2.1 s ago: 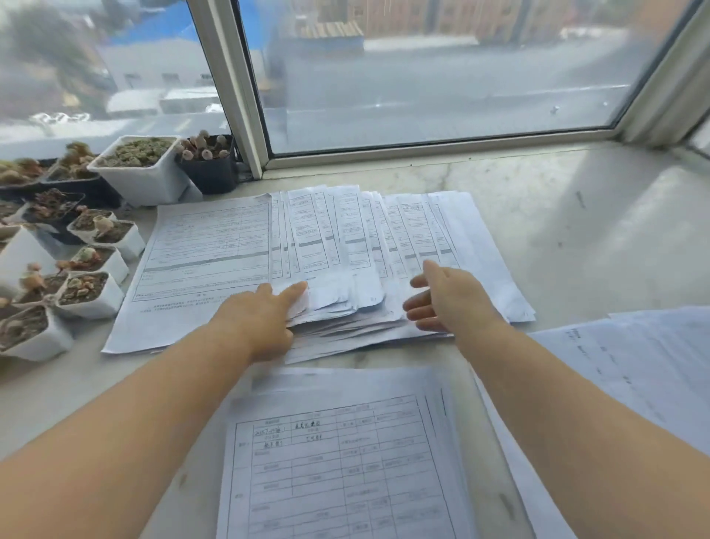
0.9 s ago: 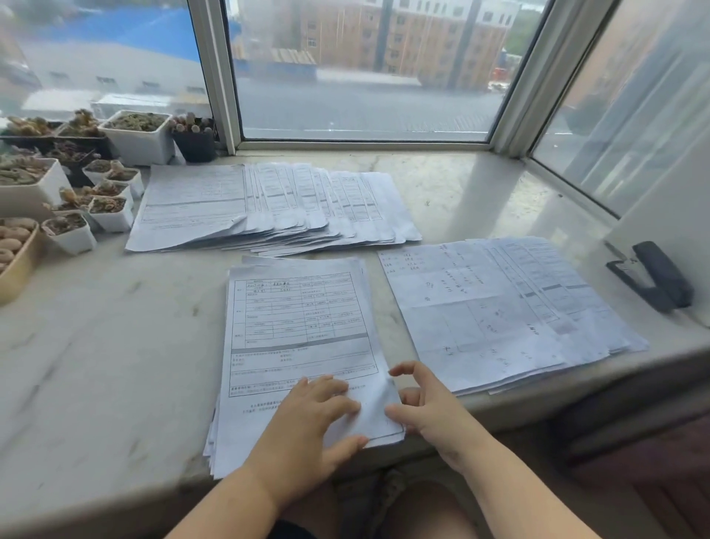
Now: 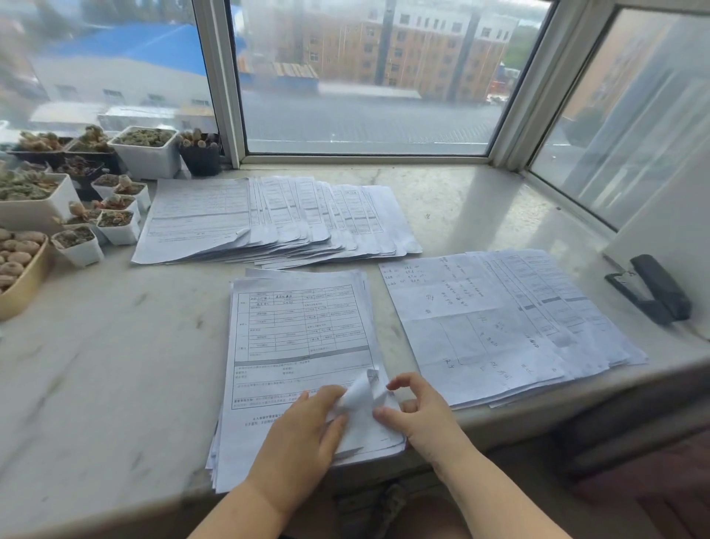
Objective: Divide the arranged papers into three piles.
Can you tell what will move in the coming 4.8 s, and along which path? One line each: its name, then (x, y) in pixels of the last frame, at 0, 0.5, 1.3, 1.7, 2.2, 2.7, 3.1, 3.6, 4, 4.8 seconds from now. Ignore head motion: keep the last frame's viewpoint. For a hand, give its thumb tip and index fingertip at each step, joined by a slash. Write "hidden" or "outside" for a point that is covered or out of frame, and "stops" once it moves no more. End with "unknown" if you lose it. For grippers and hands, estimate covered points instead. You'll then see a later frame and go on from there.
printed form sheet: (303, 361) (304, 359) (304, 358) (306, 358) (306, 357) (411, 223) (363, 143) (277, 184) (266, 184) (253, 247)
fanned stack of printed forms: (272, 220) (272, 220) (272, 220) (272, 220) (272, 220) (272, 220) (272, 220) (272, 220) (248, 226) (253, 202)
left hand: (350, 416)/(355, 387) (365, 448)/(365, 411) (358, 441)/(359, 407) (360, 433)/(358, 405) (350, 414)/(320, 348) (249, 286)/(256, 269) (250, 237)/(238, 221) (253, 246)/(243, 236) (217, 238)/(223, 219) (185, 224)/(201, 196)
right hand: (372, 412)/(383, 395) (377, 386)/(367, 406) (366, 409)/(370, 418) (357, 397)/(374, 408) (373, 352)/(366, 391) (424, 278)/(415, 265) (337, 183)/(339, 176) (276, 201)/(270, 202) (268, 201)/(263, 200) (244, 228)/(234, 222)

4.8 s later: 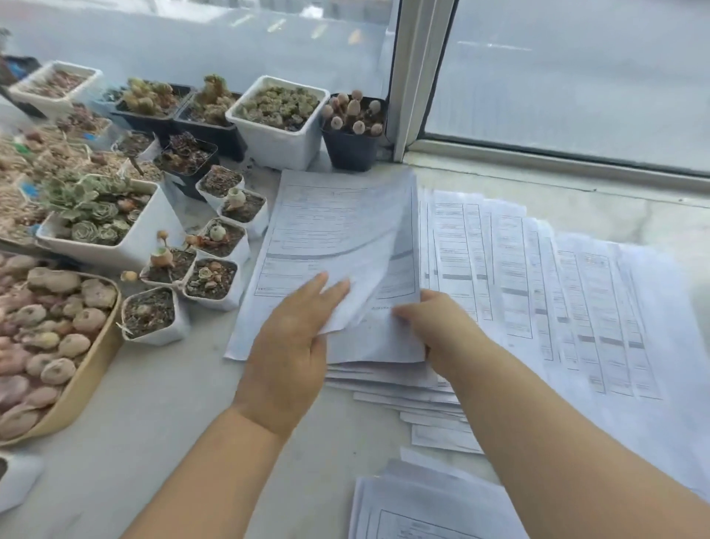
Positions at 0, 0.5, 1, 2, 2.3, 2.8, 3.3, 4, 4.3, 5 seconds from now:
printed form sheets: (444, 517) (444, 517) (444, 517) (409, 501) (410, 498) (411, 495) (415, 500) (426, 511) (429, 519) (481, 475)
fanned stack of printed forms: (422, 272) (449, 309) stops
left hand: (305, 328)/(341, 277) (380, 388)/(376, 342) outside outside outside outside outside outside outside unknown
right hand: (395, 318)/(381, 304) (494, 389)/(482, 387) outside outside outside outside outside outside outside outside

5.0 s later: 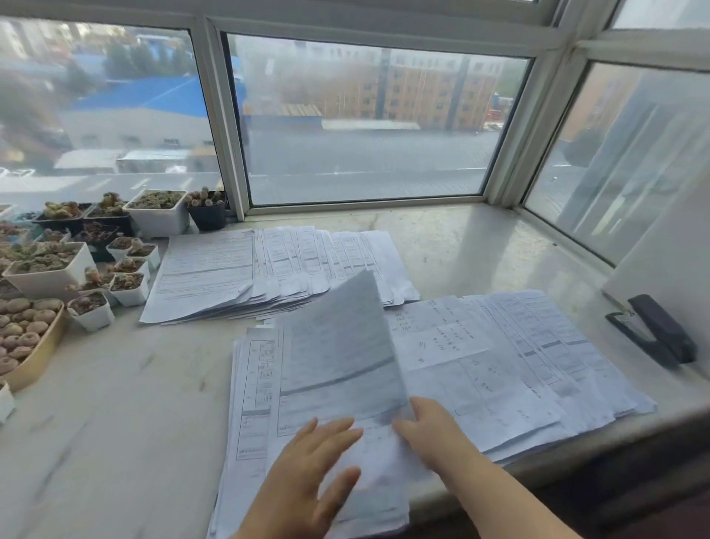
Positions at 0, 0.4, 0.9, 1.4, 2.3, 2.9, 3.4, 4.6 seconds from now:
printed form sheets: (338, 378) (490, 216) (403, 221) (374, 235) (387, 208) (348, 262) hidden hidden
printed form sheet: hidden (329, 412) (329, 412) (329, 412) (329, 412) (329, 412) (329, 412) (306, 412)
left hand: (356, 462)/(364, 430) (343, 324)/(344, 299) (359, 299)/(346, 295) (343, 284)/(343, 281) (287, 277)/(288, 278) (318, 314)/(337, 287) (347, 295)/(343, 292) (363, 532)/(356, 482)
right hand: (400, 425)/(386, 426) (495, 275)/(489, 271) (409, 263)/(403, 258) (386, 268)/(379, 267) (397, 243)/(392, 233) (357, 281)/(353, 287) (379, 276)/(380, 282) (370, 479)/(361, 427)

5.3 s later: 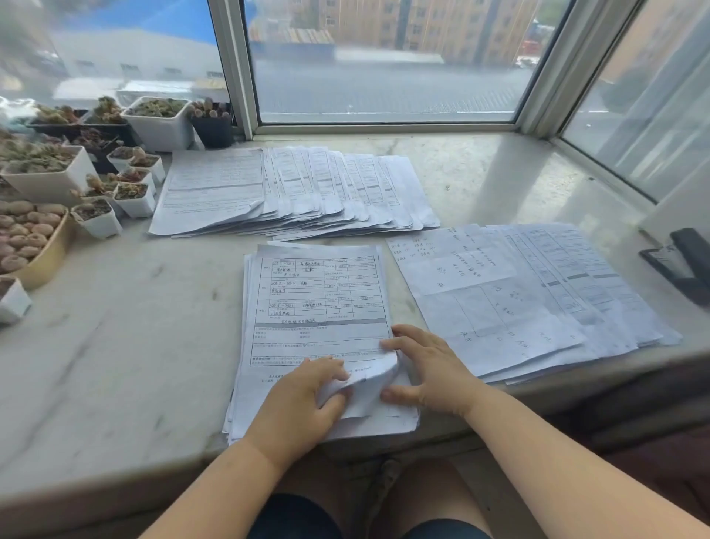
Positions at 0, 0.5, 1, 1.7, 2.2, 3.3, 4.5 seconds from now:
printed form sheet: (319, 328) (320, 327) (317, 328) (321, 326) (404, 196) (342, 149) hidden
fanned stack of printed forms: (288, 192) (288, 192) (288, 192) (288, 192) (288, 192) (245, 194) (285, 195)
left hand: (348, 393)/(350, 381) (337, 407)/(353, 391) (359, 413)/(355, 386) (361, 437)/(365, 388) (255, 269)/(259, 248) (185, 198)/(187, 205) (243, 227)/(243, 224)
right hand: (379, 393)/(377, 339) (393, 385)/(389, 348) (375, 389)/(389, 320) (391, 312)/(379, 354) (424, 234)/(415, 222) (350, 174)/(341, 165) (383, 328)/(377, 323)

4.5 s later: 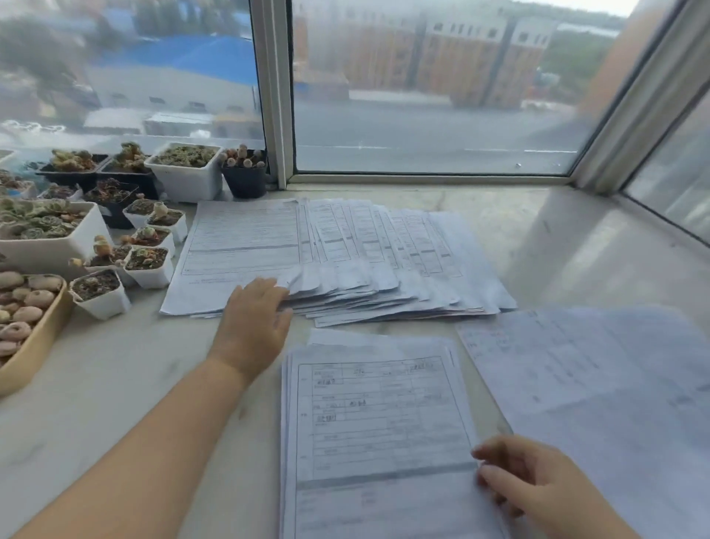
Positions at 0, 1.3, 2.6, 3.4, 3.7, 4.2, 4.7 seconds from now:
printed form sheet: (383, 467) (399, 491) (433, 169) (318, 190) (300, 190) (293, 166) (304, 249)
fanned stack of printed forms: (327, 258) (327, 258) (327, 258) (314, 257) (312, 263) (307, 260) (231, 234)
left hand: (285, 312)/(283, 305) outside (302, 297)/(288, 262) (292, 281)/(286, 289) (263, 273)/(267, 280) (263, 279)/(268, 287) (218, 259)/(226, 259)
right hand: (484, 484)/(474, 476) outside/(493, 524) (460, 249)/(461, 238) (348, 247)/(339, 242) (337, 249)/(335, 244) (329, 230)/(324, 222) (357, 252)/(345, 249)

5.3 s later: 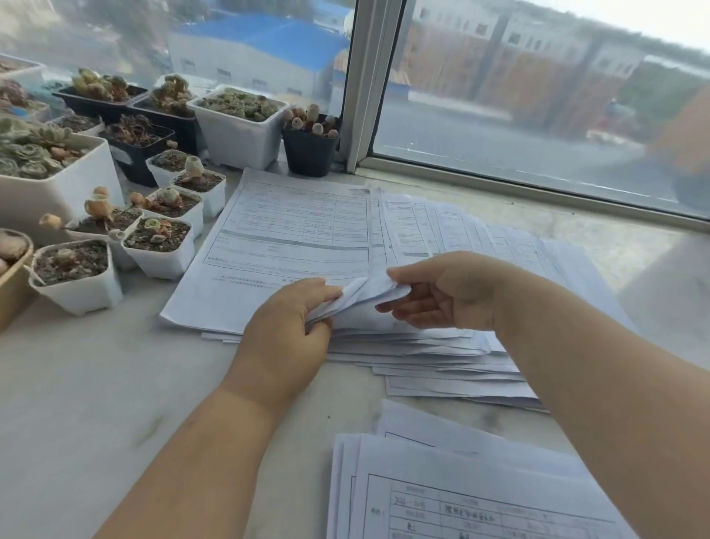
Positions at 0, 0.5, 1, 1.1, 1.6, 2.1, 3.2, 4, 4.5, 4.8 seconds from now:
printed form sheet: (483, 506) (483, 506) (483, 506) (483, 506) (483, 506) (483, 506) outside outside outside outside
fanned stack of printed forms: (383, 256) (381, 267) (381, 267) (381, 267) (397, 265) (433, 295) stops
left hand: (324, 314)/(340, 290) (314, 275)/(294, 315) (330, 281)/(302, 322) (315, 272)/(286, 314) (354, 302)/(363, 288) (550, 529)/(535, 438) unknown
right hand: (383, 276)/(387, 297) (369, 247)/(392, 283) (372, 246)/(400, 287) (376, 249)/(394, 286) (456, 266)/(435, 245) outside outside outside outside outside

